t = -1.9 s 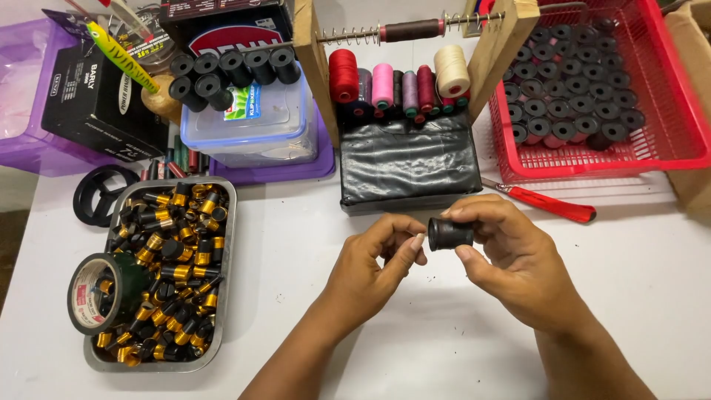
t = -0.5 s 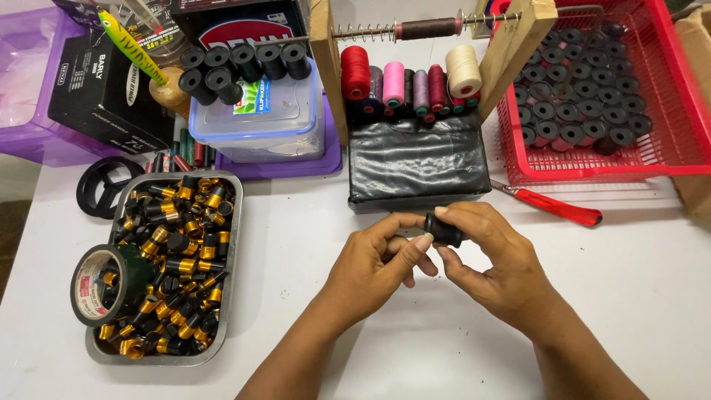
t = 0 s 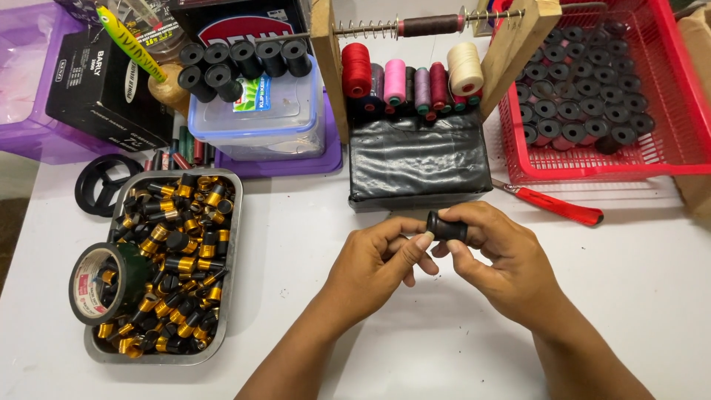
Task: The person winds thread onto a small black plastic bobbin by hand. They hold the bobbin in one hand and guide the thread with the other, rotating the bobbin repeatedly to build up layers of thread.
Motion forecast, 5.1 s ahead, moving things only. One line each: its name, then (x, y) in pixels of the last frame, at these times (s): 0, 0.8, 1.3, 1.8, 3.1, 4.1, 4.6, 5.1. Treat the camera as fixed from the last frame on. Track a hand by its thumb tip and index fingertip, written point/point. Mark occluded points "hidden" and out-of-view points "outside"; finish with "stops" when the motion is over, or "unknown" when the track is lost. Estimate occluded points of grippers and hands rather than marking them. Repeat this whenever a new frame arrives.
left hand: (429, 240)/(435, 239) (433, 243)/(439, 237) (431, 236)/(426, 261) (430, 237)/(421, 264) (421, 234)/(426, 255) (425, 234)/(422, 246) (427, 238)/(427, 238) (431, 245)/(436, 213)
right hand: (450, 248)/(443, 219) (442, 245)/(437, 212) (434, 251)/(429, 213) (437, 245)/(434, 208) (450, 238)/(447, 212) (440, 247)/(433, 221) (439, 252)/(446, 217) (452, 245)/(443, 218)

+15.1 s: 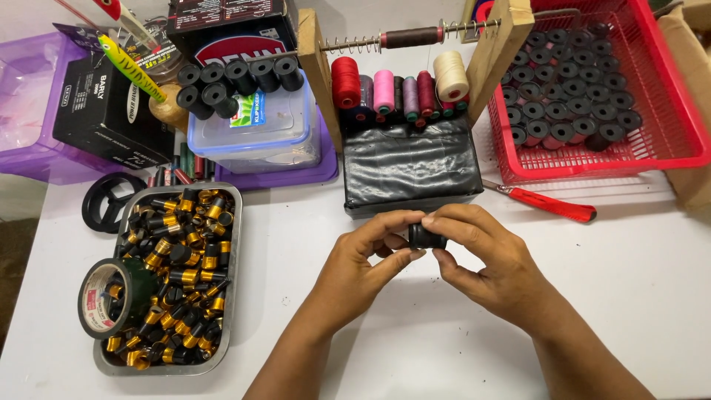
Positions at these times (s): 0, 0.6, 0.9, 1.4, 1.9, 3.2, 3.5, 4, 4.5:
small black plastic bobbin: (428, 236) (428, 232) (428, 233) (429, 235) (431, 248) (480, 193) (439, 221) (413, 250) (412, 259)
left hand: (417, 253)/(423, 218) (421, 254)/(420, 219) (418, 254)/(422, 218) (417, 254)/(422, 220) (405, 243)/(410, 207) (430, 263)/(428, 263) (396, 251)/(396, 248) (375, 231)/(373, 228) (376, 225)/(371, 225)
right hand: (438, 251)/(425, 223) (438, 251)/(437, 215) (438, 251)/(436, 217) (439, 252)/(432, 216) (442, 260)/(431, 232) (498, 191)/(488, 183) (449, 220)/(443, 210) (423, 258)/(416, 239) (423, 270)/(413, 254)

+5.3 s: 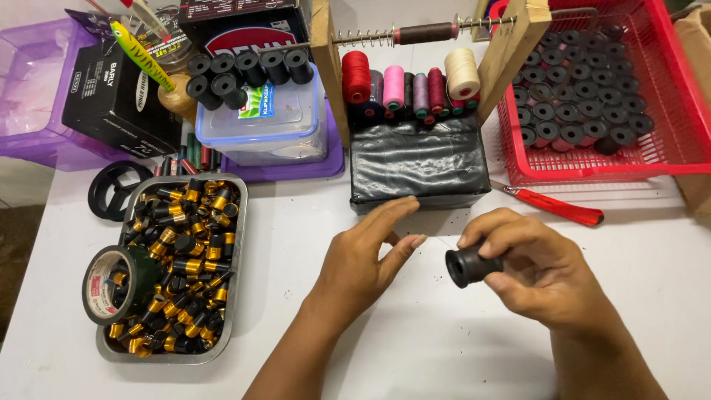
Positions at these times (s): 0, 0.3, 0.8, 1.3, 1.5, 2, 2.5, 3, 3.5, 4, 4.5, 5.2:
small black plastic bobbin: (472, 266) (512, 217) (500, 192) (462, 209) (445, 224) (426, 242) (422, 265) (443, 286) (511, 227) (507, 181) (468, 198) (424, 237)
left hand: (420, 239)/(416, 205) (432, 259)/(434, 236) (441, 265)/(441, 258) (424, 253)/(424, 253) (410, 243)/(408, 244) (390, 220)/(388, 222) (387, 217)/(383, 221) (398, 232)/(392, 236) (442, 280)/(434, 225) (440, 263)/(436, 259) (426, 251)/(424, 251) (385, 223)/(385, 220)
right hand: (488, 279)/(486, 255) (534, 228)/(535, 206) (518, 193)/(513, 181) (470, 210)/(471, 199) (450, 224)/(451, 212) (428, 260)/(420, 228) (429, 279)/(419, 254) (452, 302)/(441, 272) (527, 243)/(521, 211) (519, 187)/(513, 171) (471, 201)/(471, 187) (427, 246)/(423, 226)

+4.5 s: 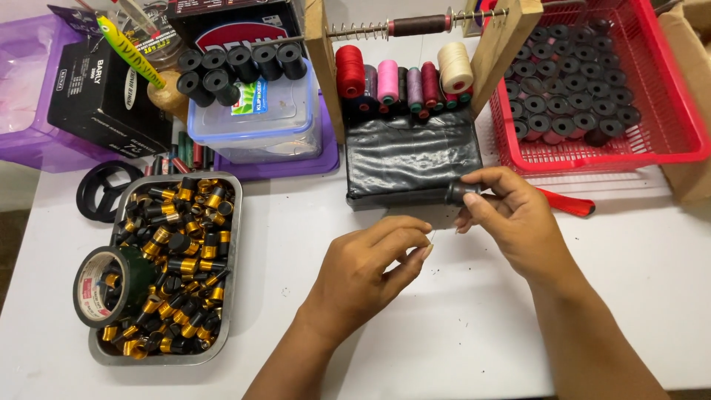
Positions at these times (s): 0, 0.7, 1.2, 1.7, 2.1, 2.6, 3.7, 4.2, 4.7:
small black plastic bobbin: (463, 193) (421, 233) (413, 244) (417, 254) (431, 265) (487, 230) (426, 231) (421, 250) (424, 263)
left hand: (423, 247)/(421, 247) (382, 220)/(382, 217) (376, 217)/(376, 214) (379, 216)/(378, 214) (387, 220)/(385, 222) (429, 262)/(424, 213) (397, 237)/(397, 236) (388, 226)/(388, 228) (388, 228)/(387, 232)
right hand: (466, 197)/(465, 183) (423, 242)/(419, 223) (419, 258)/(410, 235) (424, 270)/(414, 251) (441, 280)/(434, 260) (501, 244)/(499, 219) (431, 237)/(427, 223) (429, 262)/(421, 242) (432, 276)/(424, 259)

